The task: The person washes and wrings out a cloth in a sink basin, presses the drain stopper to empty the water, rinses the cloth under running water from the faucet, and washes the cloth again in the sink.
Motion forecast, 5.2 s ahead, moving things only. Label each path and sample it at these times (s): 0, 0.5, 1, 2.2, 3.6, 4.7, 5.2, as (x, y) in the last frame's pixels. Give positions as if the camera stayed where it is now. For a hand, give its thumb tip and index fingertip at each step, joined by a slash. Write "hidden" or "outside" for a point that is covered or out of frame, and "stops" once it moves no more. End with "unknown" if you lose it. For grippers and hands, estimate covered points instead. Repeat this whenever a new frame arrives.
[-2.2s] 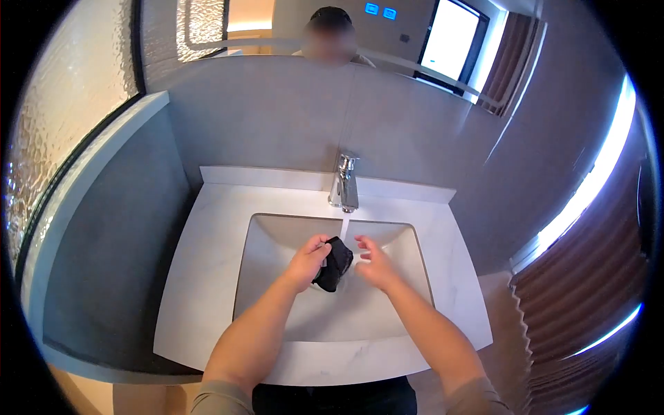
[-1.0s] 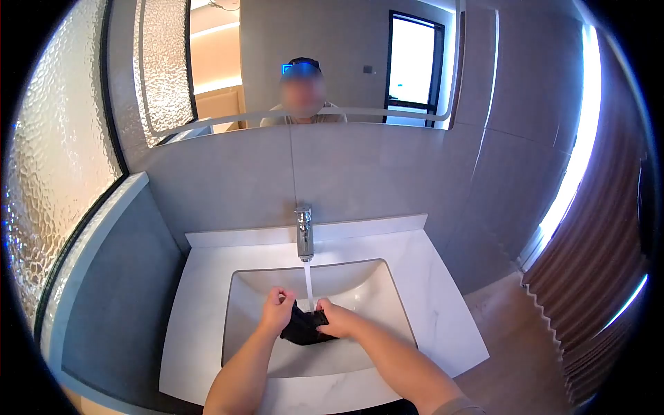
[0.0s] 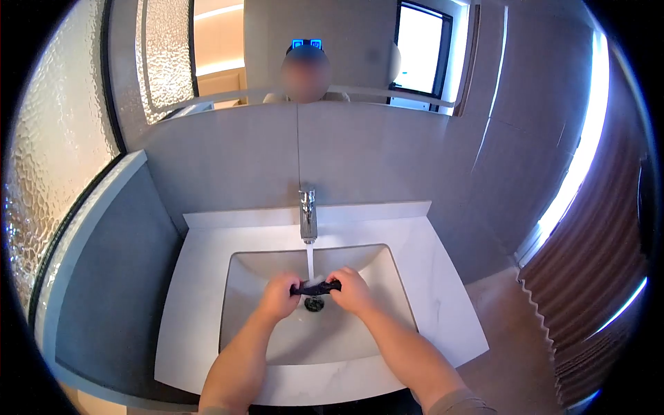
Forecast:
green and black cloth: (314, 287) (309, 317) (317, 311) (321, 315) (319, 303) (320, 307) (305, 303)
left hand: (298, 292)/(292, 287) (311, 335)/(316, 324) (315, 318)/(311, 307) (315, 325)/(315, 306) (311, 320)/(310, 303) (311, 317)/(310, 298) (294, 279)/(302, 288)
right hand: (335, 288)/(332, 278) (321, 320)/(318, 298) (323, 338)/(313, 310) (335, 322)/(336, 305) (334, 312)/(329, 290) (332, 314)/(326, 295) (304, 299)/(305, 299)

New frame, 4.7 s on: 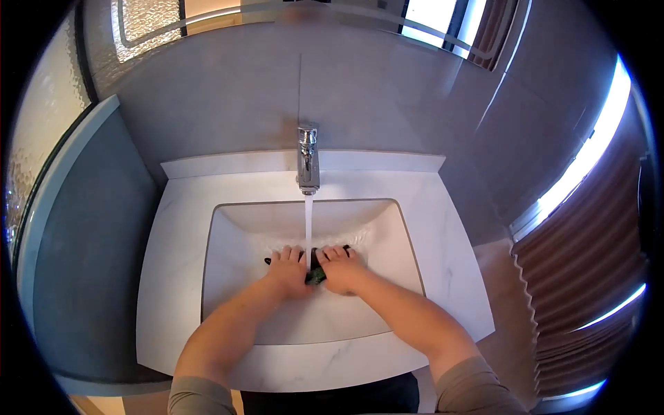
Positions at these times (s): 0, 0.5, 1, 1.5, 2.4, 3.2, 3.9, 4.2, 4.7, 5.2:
green and black cloth: (315, 268) (299, 264) (311, 264) (313, 263) (315, 239) (312, 270) (317, 263) (310, 265) (306, 257) (318, 260)
left hand: (305, 280)/(305, 257) (286, 234)/(295, 245) (297, 276)/(295, 266) (301, 258)/(302, 246) (318, 268)/(318, 239) (307, 275)/(309, 264) (310, 266)/(308, 250) (308, 277)/(308, 263) (304, 264)/(298, 253) (311, 256)/(311, 254)
right hand: (328, 276)/(323, 253) (299, 261)/(299, 260) (313, 284)/(303, 267) (311, 256)/(308, 247) (317, 243)/(312, 227) (311, 287)/(310, 281) (310, 275)/(310, 270) (312, 283)/(316, 277) (299, 277)/(310, 257) (308, 281)/(308, 275)

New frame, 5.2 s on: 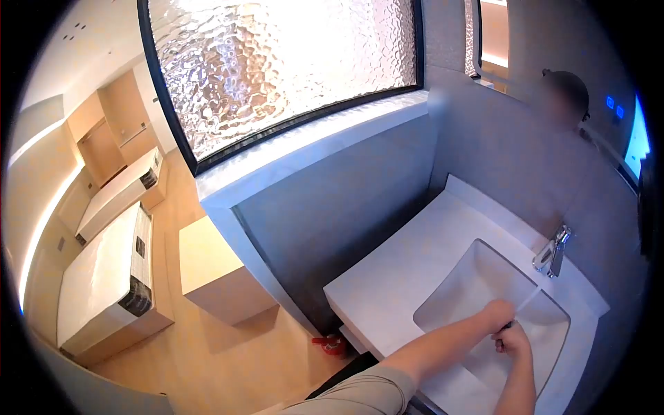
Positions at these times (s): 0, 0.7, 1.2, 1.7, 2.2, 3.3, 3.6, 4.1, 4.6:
green and black cloth: (507, 326) (509, 324) (496, 325) (511, 321) (502, 323) (494, 320) (512, 308) (510, 294) (507, 317)
left hand: (503, 320)/(503, 319) (505, 325)/(511, 315) (493, 326)/(495, 321) (505, 322)/(514, 315) (498, 321)/(501, 318) (489, 335)/(492, 325) (513, 314)/(511, 305) (508, 292)/(511, 282) (519, 308)/(516, 302)
right hand: (491, 335)/(495, 331) (510, 325)/(508, 319) (493, 330)/(500, 323) (504, 329)/(504, 324) (498, 332)/(501, 330) (493, 330)/(497, 323) (509, 319)/(518, 316) (518, 302)/(510, 308) (517, 300)/(515, 299)

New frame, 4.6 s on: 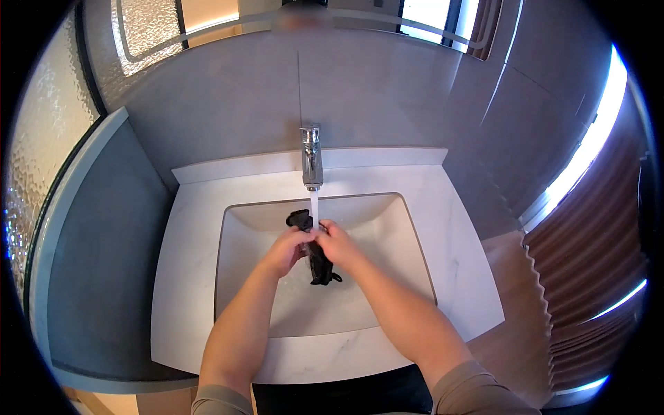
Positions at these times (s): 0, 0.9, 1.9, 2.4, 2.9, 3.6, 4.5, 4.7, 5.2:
green and black cloth: (315, 251) (312, 238) (316, 257) (320, 273) (308, 264) (320, 263) (328, 267) (326, 271) (316, 271)
left hand: (315, 239)/(315, 230) (279, 217)/(288, 222) (304, 269)/(304, 248) (309, 286)/(304, 269) (308, 237)/(316, 249) (309, 263)/(307, 261) (312, 267)/(309, 250) (312, 287)/(315, 266) (300, 275)/(294, 251)
right hand: (311, 229)/(313, 227) (321, 220)/(318, 223) (321, 270)/(318, 250) (333, 278)/(336, 269) (305, 263)/(303, 263) (331, 261)/(340, 247) (337, 213)/(351, 193) (300, 156)/(320, 119) (323, 248)/(316, 230)

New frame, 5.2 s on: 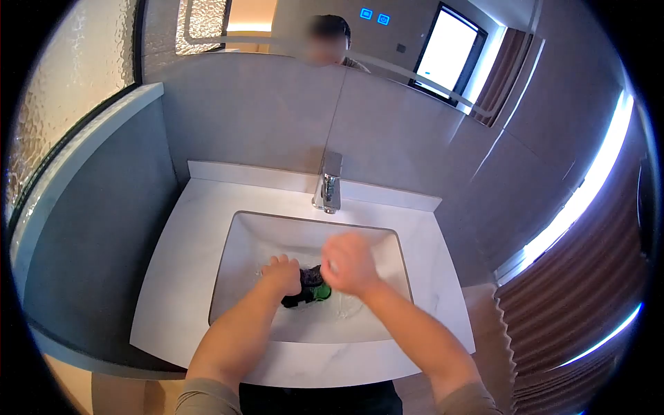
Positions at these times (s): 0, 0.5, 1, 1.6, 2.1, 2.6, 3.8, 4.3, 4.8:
green and black cloth: (308, 287) (315, 292) (314, 282) (320, 296) (322, 269) (339, 281) (321, 282) (319, 295) (317, 284)
left hand: (294, 289)/(290, 266) (313, 286)/(308, 278) (312, 252)/(318, 264) (309, 303)/(313, 286) (315, 260)/(309, 251) (325, 279)/(320, 273) (298, 301)/(303, 273) (300, 305)/(304, 282) (313, 268)/(313, 274)
right hand: (330, 265)/(326, 248) (325, 289)/(331, 284) (320, 283)/(317, 278) (331, 303)/(328, 288) (337, 261)/(335, 250) (338, 256)/(340, 251) (335, 297)/(325, 269) (333, 311)/(325, 283) (330, 276)/(328, 276)

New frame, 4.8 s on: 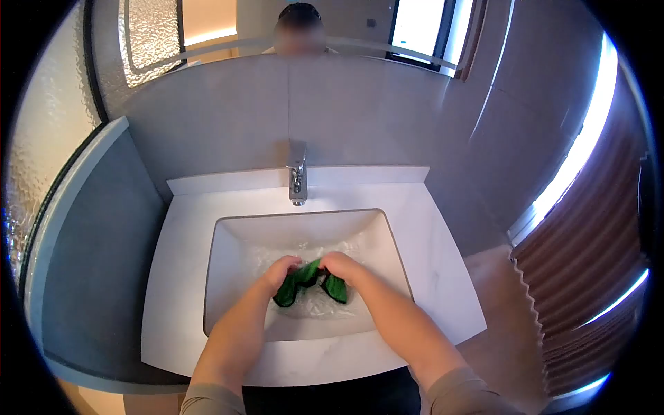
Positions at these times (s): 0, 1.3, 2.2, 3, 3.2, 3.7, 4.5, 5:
green and black cloth: (308, 277) (300, 275) (304, 271) (300, 257) (300, 256) (310, 253) (319, 275) (311, 279)
left hand: (301, 263)/(303, 268) (290, 245)/(303, 254) (307, 278)/(302, 250) (302, 266)/(297, 255) (296, 262)/(292, 254) (328, 274)/(316, 249) (317, 275)/(320, 255) (306, 284)/(304, 274)
right hand: (319, 268)/(319, 267) (291, 270)/(288, 263) (313, 275)/(311, 266) (306, 276)/(303, 241) (309, 268)/(310, 249) (310, 247)/(309, 237) (314, 274)/(301, 274) (308, 288)/(311, 285)

